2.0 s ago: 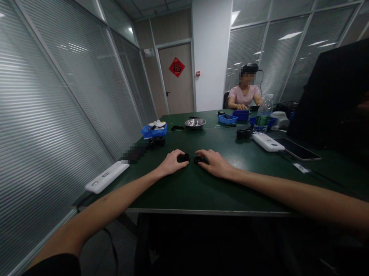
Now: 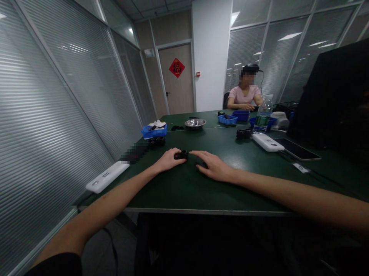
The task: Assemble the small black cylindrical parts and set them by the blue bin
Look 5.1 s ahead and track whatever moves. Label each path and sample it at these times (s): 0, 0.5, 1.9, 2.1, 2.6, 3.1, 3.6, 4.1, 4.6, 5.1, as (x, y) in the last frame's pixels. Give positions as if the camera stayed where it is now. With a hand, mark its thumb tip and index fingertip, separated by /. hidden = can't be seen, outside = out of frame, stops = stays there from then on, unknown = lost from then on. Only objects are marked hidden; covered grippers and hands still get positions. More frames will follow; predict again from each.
small black cylindrical part: hidden hidden hidden hidden (239, 133) (237, 134) (207, 147) (189, 164) stops
left hand: (186, 160)/(183, 156) (164, 149)/(159, 150) (172, 155)/(173, 151) (182, 161)/(185, 156) (184, 163)/(186, 157) (183, 163)/(186, 157) (185, 160)/(188, 158) (195, 173)/(194, 162) (194, 177)/(193, 168) (194, 177)/(193, 168)
right hand: (198, 167)/(190, 154) (198, 169)/(189, 161) (202, 163)/(196, 158) (218, 148)/(215, 141) (238, 136)/(242, 131) (237, 136)/(239, 134) (210, 149)/(209, 146) (195, 168)/(197, 165) (193, 172)/(196, 163) (194, 171)/(193, 163)

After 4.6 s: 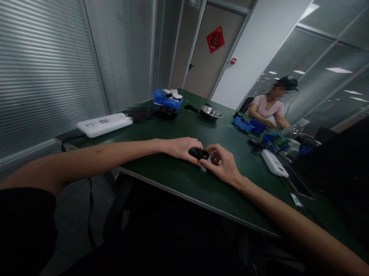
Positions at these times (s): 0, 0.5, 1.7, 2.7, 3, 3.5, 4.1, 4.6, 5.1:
right hand: (201, 161)/(206, 153) (203, 161)/(204, 152) (204, 162)/(204, 147) stops

